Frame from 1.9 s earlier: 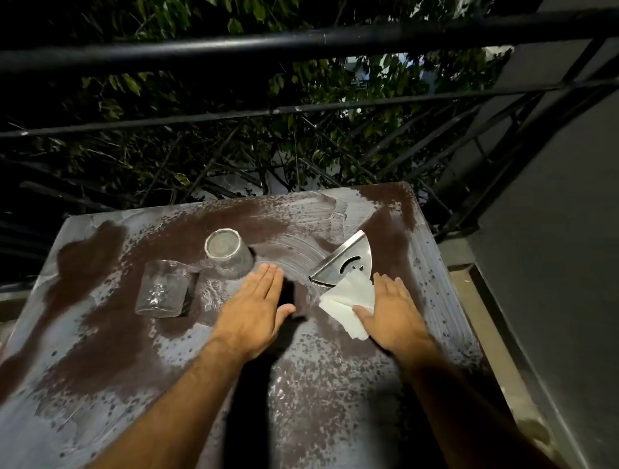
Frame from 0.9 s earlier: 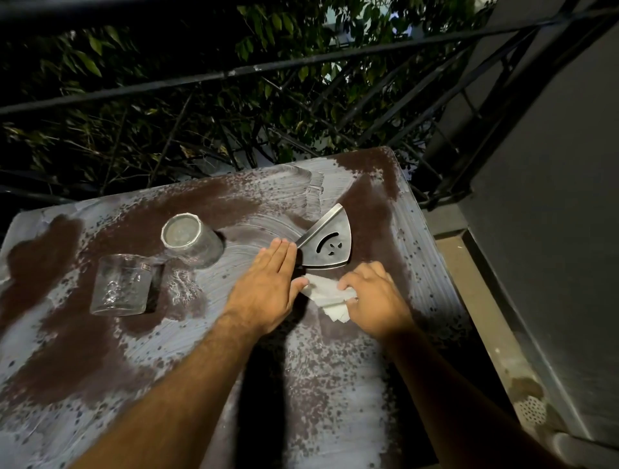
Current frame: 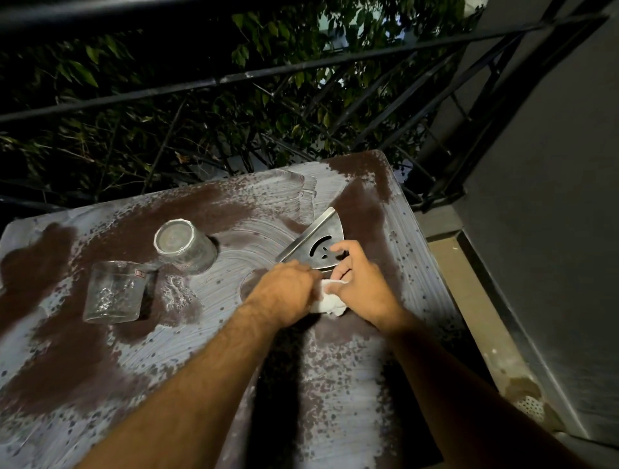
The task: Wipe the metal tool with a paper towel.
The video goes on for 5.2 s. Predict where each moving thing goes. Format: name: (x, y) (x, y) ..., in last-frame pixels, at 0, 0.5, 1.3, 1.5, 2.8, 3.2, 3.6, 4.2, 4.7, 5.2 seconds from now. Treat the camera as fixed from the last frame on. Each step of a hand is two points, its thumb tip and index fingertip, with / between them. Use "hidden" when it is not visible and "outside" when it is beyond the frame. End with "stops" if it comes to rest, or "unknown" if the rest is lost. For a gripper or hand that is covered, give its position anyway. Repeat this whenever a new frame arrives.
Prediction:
white paper towel: (329, 298) (327, 247) (361, 255) (354, 252) (307, 245) (303, 262) (299, 253) (291, 233) (239, 271) (159, 295)
fan-shaped metal holder: (319, 243) (319, 243) (325, 241) (321, 236) (292, 247) (289, 246) (284, 247) (281, 246) (240, 283) (159, 311)
left hand: (317, 292)/(318, 285) (322, 261)/(315, 259) (306, 272)/(297, 232) (308, 263)/(298, 242) (311, 282)/(300, 272) (305, 280)/(291, 264) (301, 281)/(286, 267) (276, 277)/(252, 248) (223, 289)/(227, 260) (140, 317)/(149, 295)
right hand: (325, 286)/(331, 250) (337, 262)/(334, 257) (366, 257)/(370, 253) (359, 252)/(364, 248) (322, 235)/(319, 230) (313, 229)/(313, 233) (295, 221)/(309, 232) (305, 253)/(310, 240) (268, 286)/(263, 263) (196, 308)/(191, 282)

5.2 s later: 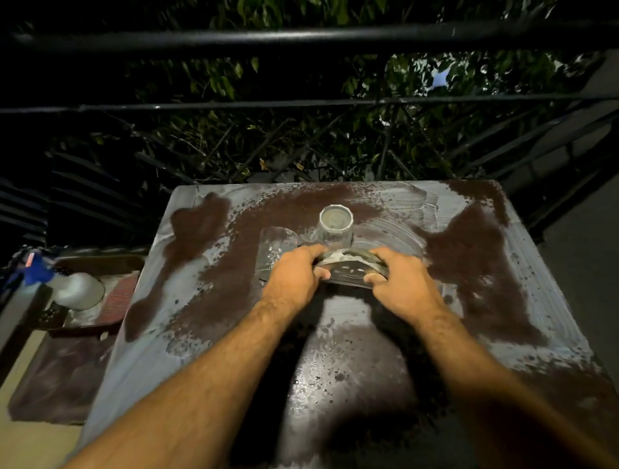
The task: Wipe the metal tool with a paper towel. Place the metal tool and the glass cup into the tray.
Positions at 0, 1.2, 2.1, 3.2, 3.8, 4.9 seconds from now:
white paper towel: (346, 258) (90, 294) outside hidden (34, 365) (34, 365)
fan-shaped metal holder: (348, 270) (90, 301) outside (41, 369) stops
left hand: (322, 274)/(329, 258) (76, 317)/(60, 291) outside (39, 378)/(28, 376) (14, 376)/outside (171, 259)/(149, 230)
right hand: (368, 276)/(364, 254) (113, 293)/(95, 278) (2, 360)/outside (57, 351)/(34, 344) (20, 329)/(12, 322) (199, 230)/(211, 214)

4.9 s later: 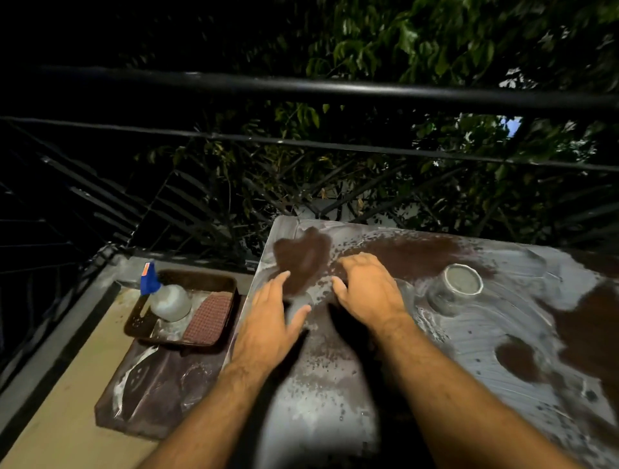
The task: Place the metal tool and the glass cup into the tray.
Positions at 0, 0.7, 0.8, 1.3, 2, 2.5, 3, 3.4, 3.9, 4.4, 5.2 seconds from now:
clear glass cup: (406, 295) (406, 295) (406, 295) (406, 295) (395, 286) (288, 285) (170, 317) (111, 359) (124, 362) (142, 365) (171, 369)
clear glass cup: (456, 288) (456, 288) (456, 288) (456, 288) (459, 285) (383, 285) (265, 293) (201, 321) (179, 351) (193, 366) (209, 372)
left hand: (307, 302)/(285, 266) (368, 308)/(406, 270) (371, 309)/(424, 282) (375, 311)/(430, 307) (409, 310)/(389, 266) (308, 302)/(279, 268) (200, 331)/(162, 300) (143, 367)/(102, 343) (144, 374)/(120, 347) (155, 381)/(136, 351) (180, 377)/(161, 354)
right hand: (333, 274)/(341, 258) (433, 275)/(442, 254) (441, 282)/(456, 255) (437, 302)/(477, 261) (434, 295)/(468, 266) (355, 296)/(386, 266) (242, 312)/(267, 273) (175, 345)/(201, 300) (153, 372)/(179, 331) (164, 383)/(197, 348) (186, 382)/(217, 354)

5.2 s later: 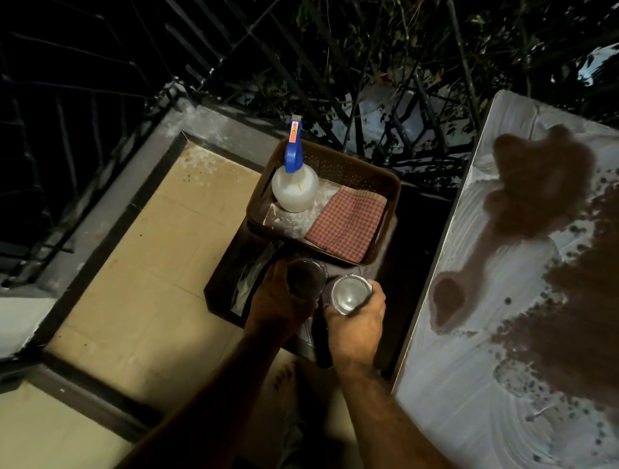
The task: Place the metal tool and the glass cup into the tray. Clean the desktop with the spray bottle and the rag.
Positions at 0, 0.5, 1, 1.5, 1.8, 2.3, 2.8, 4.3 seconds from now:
spray bottle with blue nozzle: (295, 180) (295, 180) (295, 180) (295, 180) (295, 180) (295, 180) (296, 173) (317, 177)
red checkered rag: (346, 223) (346, 223) (346, 223) (346, 223) (346, 223) (346, 223) (331, 223) (373, 209)
left hand: (317, 294)/(290, 257) (315, 304)/(290, 269) (310, 298)/(289, 251) (295, 239)/(272, 204) (292, 201)/(279, 162) (300, 196)/(290, 164) (318, 175)/(285, 157) (343, 144)/(341, 128)
right hand: (325, 303)/(367, 278) (321, 303)/(364, 277) (319, 324)/(372, 270) (353, 255)/(365, 229) (343, 221)/(354, 198) (349, 210)/(359, 193) (349, 205)/(354, 195) (374, 209)/(377, 195)

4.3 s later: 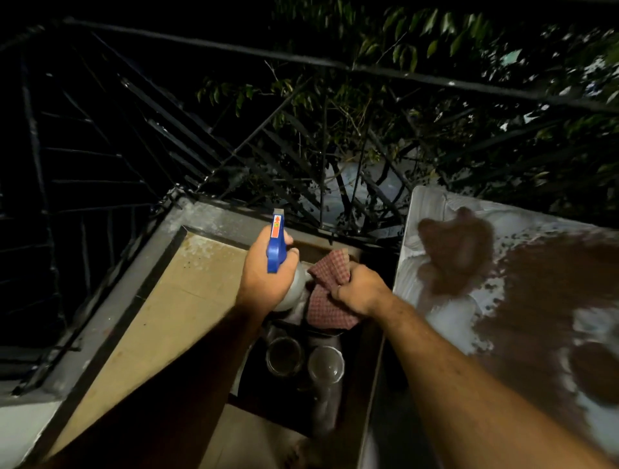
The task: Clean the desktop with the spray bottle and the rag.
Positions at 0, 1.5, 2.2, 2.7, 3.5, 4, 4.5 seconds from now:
spray bottle with blue nozzle: (283, 275) outside outside outside outside outside outside
red checkered rag: (332, 290) outside outside outside outside outside outside
left hand: (296, 253)/(293, 244) outside outside outside outside outside outside
right hand: (332, 290)/(335, 277) outside outside outside outside outside outside

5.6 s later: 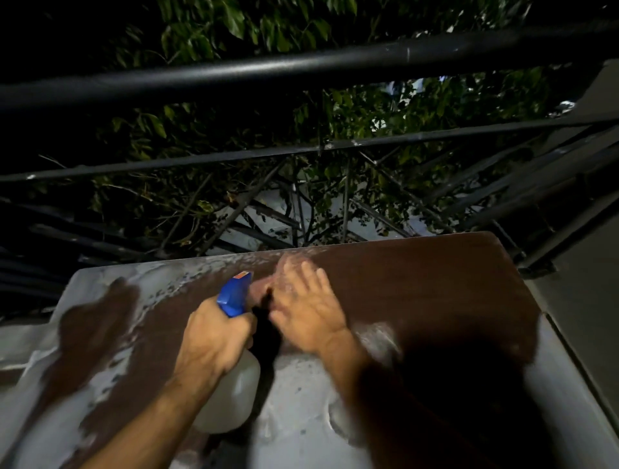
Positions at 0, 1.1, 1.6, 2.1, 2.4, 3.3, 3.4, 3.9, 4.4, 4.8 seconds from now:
spray bottle with blue nozzle: (227, 366) (143, 387) (126, 405) (79, 415) (45, 411) (2, 427) outside outside outside outside
red checkered rag: (283, 283) (270, 288) (229, 341) (221, 279) (138, 364) (108, 363) (116, 335) (65, 374) (79, 286) (43, 370)
left hand: (244, 325)/(244, 325) (157, 342)/(162, 345) (137, 357)/(143, 361) (94, 361)/(99, 365) (61, 354)/(56, 361) (22, 368)/(24, 372) (12, 373)/(21, 376) outside outside outside
right hand: (276, 322)/(274, 297) (261, 303)/(266, 276) (216, 372)/(223, 338) (203, 294)/(216, 268) (121, 417)/(127, 383) (96, 403)/(106, 374) (103, 351)/(114, 324) (46, 430)/(46, 402) (60, 307)/(73, 283) (25, 416)/(19, 387)

